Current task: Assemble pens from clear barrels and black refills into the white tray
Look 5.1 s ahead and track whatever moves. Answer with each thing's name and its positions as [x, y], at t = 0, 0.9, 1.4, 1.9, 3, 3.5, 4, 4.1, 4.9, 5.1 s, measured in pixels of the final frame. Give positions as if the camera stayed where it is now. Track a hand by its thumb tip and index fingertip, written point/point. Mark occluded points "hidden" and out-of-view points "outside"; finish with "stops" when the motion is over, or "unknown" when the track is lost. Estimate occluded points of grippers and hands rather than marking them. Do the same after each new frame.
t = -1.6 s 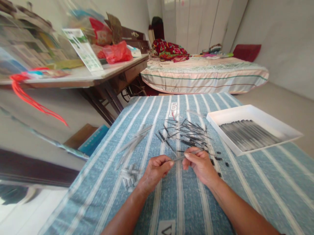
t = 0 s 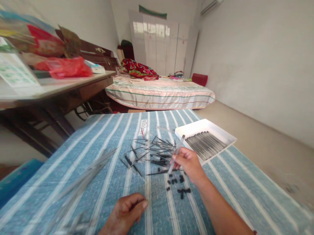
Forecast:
assembled clear pen: [177, 153] [213, 144] hidden hidden hidden hidden hidden hidden hidden hidden
clear pen barrel: hidden hidden hidden hidden hidden [109, 192] [119, 188] [120, 187] [126, 187] [126, 187]
left hand: [148, 200]/[145, 214] [150, 207]/[147, 217] [145, 213]/[146, 221] [97, 201]/[97, 211] [87, 202]/[89, 198] [100, 206]/[103, 206] [118, 194]/[117, 197] [118, 195]/[118, 197] [130, 193]/[130, 186] [130, 195]/[128, 194]
right hand: [173, 155]/[174, 158] [216, 139]/[217, 140] unknown

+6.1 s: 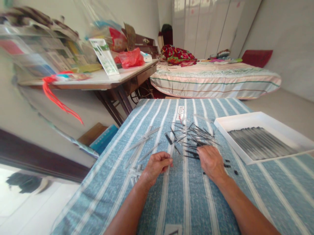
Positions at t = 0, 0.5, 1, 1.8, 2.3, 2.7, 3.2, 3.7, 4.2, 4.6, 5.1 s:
clear pen barrel: [169, 159] [171, 161] [171, 162] [172, 167] [173, 173] [175, 172] [175, 165] [175, 165] [177, 170] [178, 173] [178, 173]
black pen refill: hidden hidden [194, 151] [196, 153] [191, 159] [185, 164] hidden hidden hidden hidden hidden
left hand: [173, 160]/[171, 161] [171, 163]/[173, 163] [171, 166]/[172, 167] [173, 172]/[174, 173] [173, 177]/[174, 178] [176, 177]/[176, 177] [175, 170]/[175, 170] [176, 170]/[175, 169] [178, 175]/[178, 175] [179, 177]/[178, 176] [179, 178]/[178, 177]
right hand: [200, 152]/[196, 152] [201, 154]/[195, 153] [204, 153]/[195, 152] [205, 152]/[198, 153] [201, 153]/[196, 155] [195, 158]/[188, 157] [207, 149]/[202, 145] [196, 155]/[193, 157] [195, 157]/[194, 157] [194, 160]/[192, 160] [194, 162]/[191, 161]

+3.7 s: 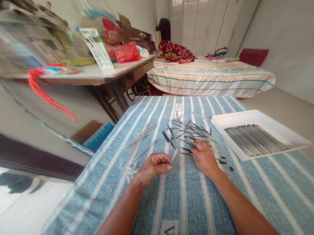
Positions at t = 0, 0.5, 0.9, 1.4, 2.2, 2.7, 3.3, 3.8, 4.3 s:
clear pen barrel: [171, 163] [173, 168] [174, 171] [175, 171] [175, 172] [176, 171] stops
small black pen plug: hidden [189, 154] [189, 157] [188, 158] [189, 160] hidden hidden hidden hidden
left hand: [173, 167]/[171, 167] [175, 173]/[174, 172] [175, 175]/[174, 173] [176, 176]/[174, 174] [176, 177]/[174, 175] [177, 179]/[174, 176] stops
right hand: [192, 153]/[190, 155] [192, 155]/[190, 154] [191, 158]/[188, 157] [190, 159]/[188, 158] [189, 162]/[187, 160] [188, 160]/[191, 168] [188, 158]/[193, 169] [189, 158]/[192, 166] [188, 159]/[191, 165]

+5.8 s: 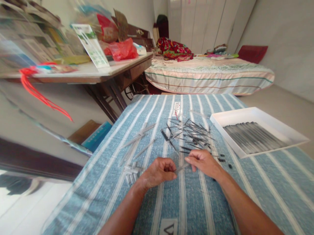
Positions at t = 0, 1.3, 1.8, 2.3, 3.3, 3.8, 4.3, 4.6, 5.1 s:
clear pen barrel: [178, 170] [211, 140] [214, 137] [212, 140] [199, 146] [199, 147] [199, 148] [198, 148] [195, 149]
clear pen cap: hidden hidden hidden [185, 141] [175, 149] [176, 151] [181, 153] stops
left hand: [178, 178]/[174, 175] [189, 140]/[189, 142] [189, 140]/[190, 140] [186, 145]/[185, 140] [179, 152]/[176, 149] [177, 147]/[174, 150] [182, 151]/[180, 155] [183, 151]/[180, 156] [181, 151]/[177, 156]
right hand: [186, 159]/[193, 167] [215, 136]/[213, 139] [219, 135]/[218, 136] [212, 140]/[211, 138] [201, 146]/[201, 145] [199, 149]/[197, 145] [198, 148]/[197, 146] [195, 148]/[195, 147] [193, 149]/[193, 147]

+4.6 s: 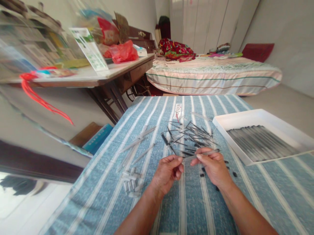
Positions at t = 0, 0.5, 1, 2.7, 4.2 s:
clear pen barrel: [200, 155] [197, 156] [193, 156] [269, 136] hidden
left hand: [183, 158]/[181, 163] [182, 158]/[177, 163] [181, 156]/[176, 162] [191, 166]/[192, 169] [150, 151]/[150, 152]
right hand: [197, 155]/[196, 153] [194, 156]/[194, 154] [193, 155]/[192, 153] [263, 133]/[268, 136] [209, 156]/[212, 157]

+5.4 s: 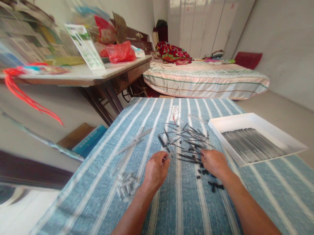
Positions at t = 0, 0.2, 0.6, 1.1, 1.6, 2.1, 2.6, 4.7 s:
clear pen barrel: [161, 161] [161, 160] [160, 160] [166, 165] [172, 167] [173, 167] [174, 167] [175, 162]
black pen refill: hidden [197, 149] [196, 150] [200, 149] [196, 154] [195, 154] [191, 156] hidden
left hand: [168, 160]/[169, 160] [167, 160]/[168, 159] [166, 159]/[167, 157] [173, 163]/[173, 162] [178, 167]/[179, 166] [179, 168]/[179, 168] [179, 169]/[180, 169] [180, 164]/[178, 162]
right hand: [203, 155]/[203, 158] [203, 155]/[201, 155] [201, 154]/[199, 155] [196, 154]/[197, 153] [191, 157]/[191, 155] [191, 157]/[192, 155] [190, 158]/[191, 156] [197, 155]/[194, 155]

